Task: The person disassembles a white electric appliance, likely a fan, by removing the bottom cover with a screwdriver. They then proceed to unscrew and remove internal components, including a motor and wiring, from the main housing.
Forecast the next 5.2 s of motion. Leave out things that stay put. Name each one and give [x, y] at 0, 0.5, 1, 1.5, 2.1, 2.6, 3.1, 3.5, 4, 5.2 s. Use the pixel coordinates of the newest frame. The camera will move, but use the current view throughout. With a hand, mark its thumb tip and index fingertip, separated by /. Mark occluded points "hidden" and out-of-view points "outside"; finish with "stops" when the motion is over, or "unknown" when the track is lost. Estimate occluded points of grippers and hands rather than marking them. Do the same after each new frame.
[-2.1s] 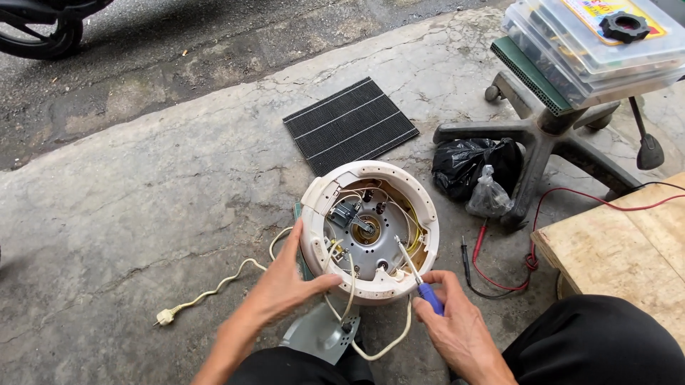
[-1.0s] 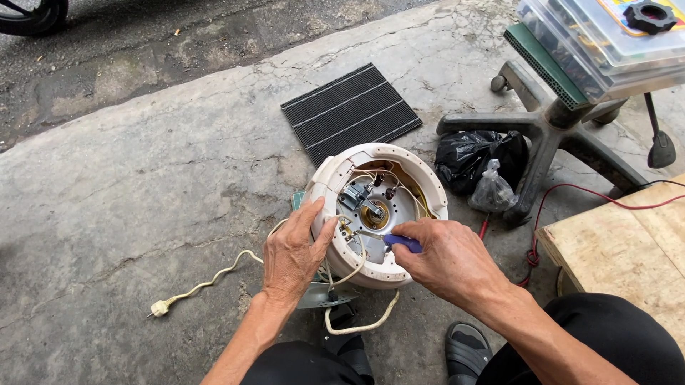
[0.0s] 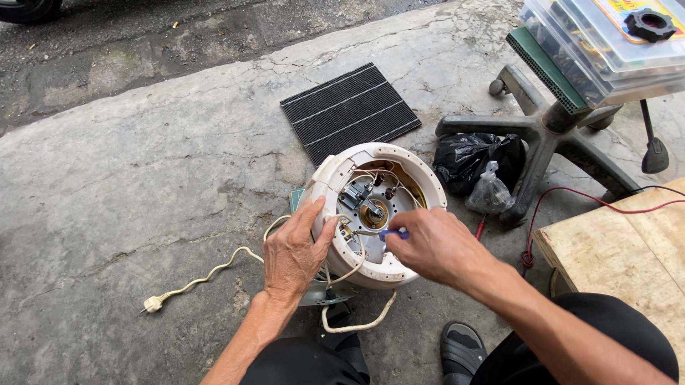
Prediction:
blue-handled screwdriver: [387, 234] [376, 237] [371, 238] [373, 239] [372, 240] [372, 239] [365, 238] [366, 240] stops
left hand: [337, 221]/[324, 202] [337, 223]/[315, 196] [339, 223]/[318, 196] [340, 224]/[318, 197] [338, 224]/[317, 197] [338, 224]/[316, 198] [338, 235]/[318, 204] [336, 234]/[316, 202] [337, 238]/[322, 202] [346, 252]/[329, 226]
right hand: [389, 237]/[385, 239] [375, 238]/[387, 252] [377, 240]/[390, 257] [375, 237]/[392, 256] [373, 239]/[393, 256] [374, 241]/[389, 252] [380, 245]/[388, 260] [380, 249]/[377, 250] [386, 255]/[389, 256] [379, 247]/[390, 253]

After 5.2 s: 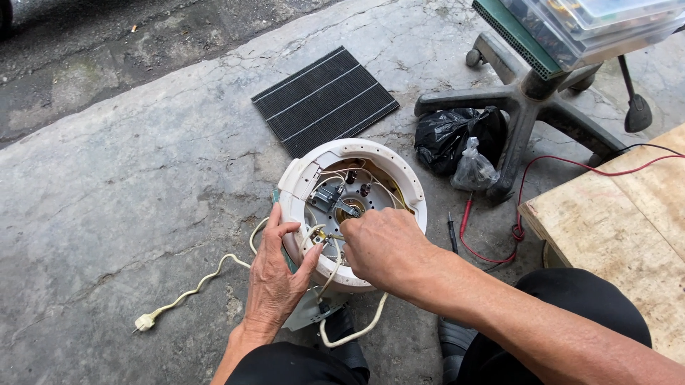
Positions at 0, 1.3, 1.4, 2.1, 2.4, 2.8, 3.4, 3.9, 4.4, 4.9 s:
white round rice cooker with power cord: [352, 215] [327, 224] [327, 223] [327, 227] [331, 223] [336, 221] [356, 220] [369, 220] [366, 213] [362, 216]
blue-handled screwdriver: [341, 237] [398, 184] [384, 172] [337, 156] [345, 148] [359, 150] [408, 161] [402, 136] [379, 228] [367, 231]
left hand: [319, 251]/[297, 226] [260, 221]/[265, 173] [261, 221]/[268, 173] [256, 228]/[259, 185] [268, 244]/[260, 226] [312, 258]/[301, 244] [305, 197]/[260, 183] [347, 227]/[282, 214] [353, 219]/[292, 223] [347, 227]/[291, 228]
right hand: [352, 242]/[364, 246] [390, 197]/[401, 195] [376, 189]/[387, 184] [336, 169]/[353, 163] [343, 164]/[360, 161] [360, 162]/[374, 164] [396, 170]/[411, 178] [392, 150]/[408, 160] [379, 233]/[377, 222] [368, 240]/[365, 232]

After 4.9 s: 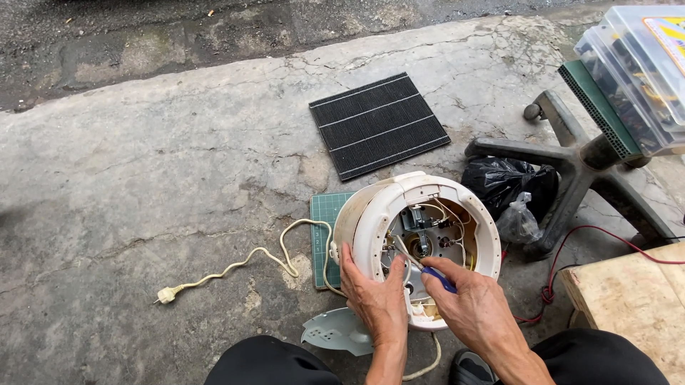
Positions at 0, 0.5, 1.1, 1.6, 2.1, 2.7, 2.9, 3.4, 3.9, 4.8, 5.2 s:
blue-handled screwdriver: [426, 269] [433, 267] [464, 259] [486, 261] [516, 252] [507, 256] [449, 271] [422, 261] [422, 259] [405, 244] [403, 245]
left hand: [400, 259]/[344, 245] [396, 255]/[347, 243] [373, 252]/[330, 232] [363, 251]/[332, 231] [369, 248]/[333, 232] [373, 247]/[337, 233] [378, 245]/[339, 231] [383, 241]/[343, 224] [384, 241]/[346, 223] [388, 242]/[354, 222] [387, 244]/[354, 224]
right hand: [428, 279]/[422, 269] [436, 275]/[430, 269] [468, 271]/[463, 266] [489, 274]/[482, 267] [518, 270]/[511, 260] [509, 273]/[502, 261] [462, 285]/[453, 265] [429, 269]/[421, 255] [427, 267]/[420, 254] [417, 248]/[418, 268] [410, 248]/[416, 269]

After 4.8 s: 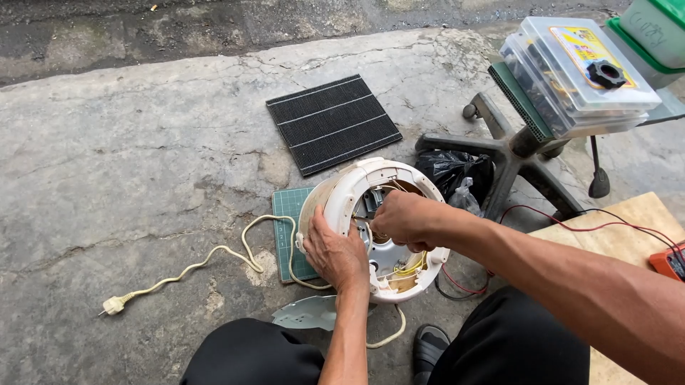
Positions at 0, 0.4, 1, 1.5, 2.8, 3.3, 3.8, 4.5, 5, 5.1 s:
white round rice cooker with power cord: [375, 230] [373, 229] [374, 230] [376, 228] [389, 230] [390, 229] [380, 229] stops
left hand: [354, 223]/[320, 206] [353, 225]/[320, 207] [352, 224]/[321, 207] [354, 225]/[323, 202] [366, 241]/[333, 198] [369, 231]/[331, 193] [364, 227]/[330, 195] [367, 227]/[333, 194] [366, 221]/[332, 194] [364, 221]/[332, 193]
right hand: [381, 223]/[382, 241] [374, 223]/[381, 242] [375, 223]/[384, 236] [388, 218]/[395, 236] [378, 228]/[381, 248] [375, 221]/[381, 227] [379, 222]/[385, 233] [378, 227]/[381, 231] [379, 227]/[384, 236] [381, 229]/[383, 237]

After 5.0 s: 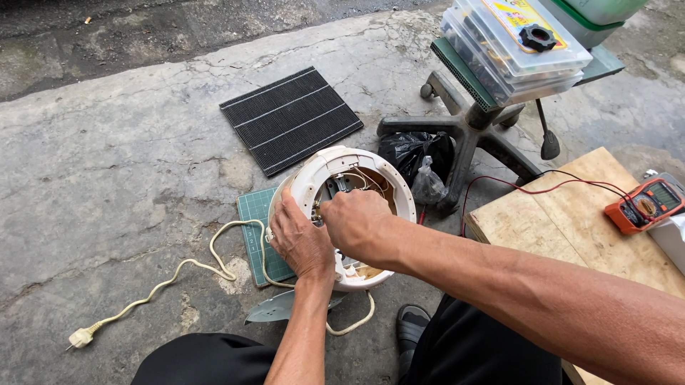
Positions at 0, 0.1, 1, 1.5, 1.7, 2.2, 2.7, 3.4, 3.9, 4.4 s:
blue-handled screwdriver: hidden hidden [324, 216] [321, 216] [324, 210] [328, 211] [334, 208] [347, 218] stops
right hand: [334, 216]/[341, 224] [336, 218]/[341, 226] [355, 215]/[361, 223] [350, 216]/[352, 226] [340, 215]/[346, 222] [348, 215]/[358, 218] [346, 219]/[351, 209] [353, 227]/[353, 222] stops

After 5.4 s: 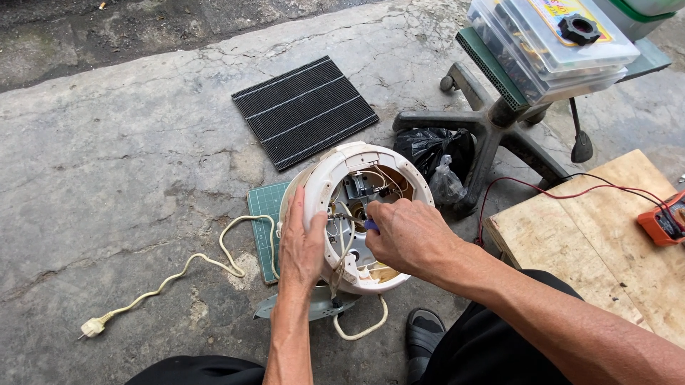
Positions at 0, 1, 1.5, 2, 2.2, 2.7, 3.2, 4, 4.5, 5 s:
blue-handled screwdriver: [369, 225] [357, 221] [367, 233] [349, 223] [350, 223] hidden hidden hidden hidden hidden
left hand: [321, 215]/[297, 183] [329, 226]/[294, 186] [325, 219]/[290, 187] [328, 220]/[294, 186] [329, 219]/[297, 184] [329, 219]/[300, 183] [329, 233]/[295, 186] [324, 230]/[327, 225] [325, 225]/[325, 225] [317, 228]/[330, 210]
right hand: [372, 230]/[378, 228] [362, 223]/[368, 224] [356, 236]/[361, 245] [350, 235]/[366, 250] [355, 232]/[369, 253] [365, 248]/[371, 252] [342, 212]/[351, 210] [343, 226]/[351, 214] [361, 232]/[334, 227] [345, 231]/[329, 225]

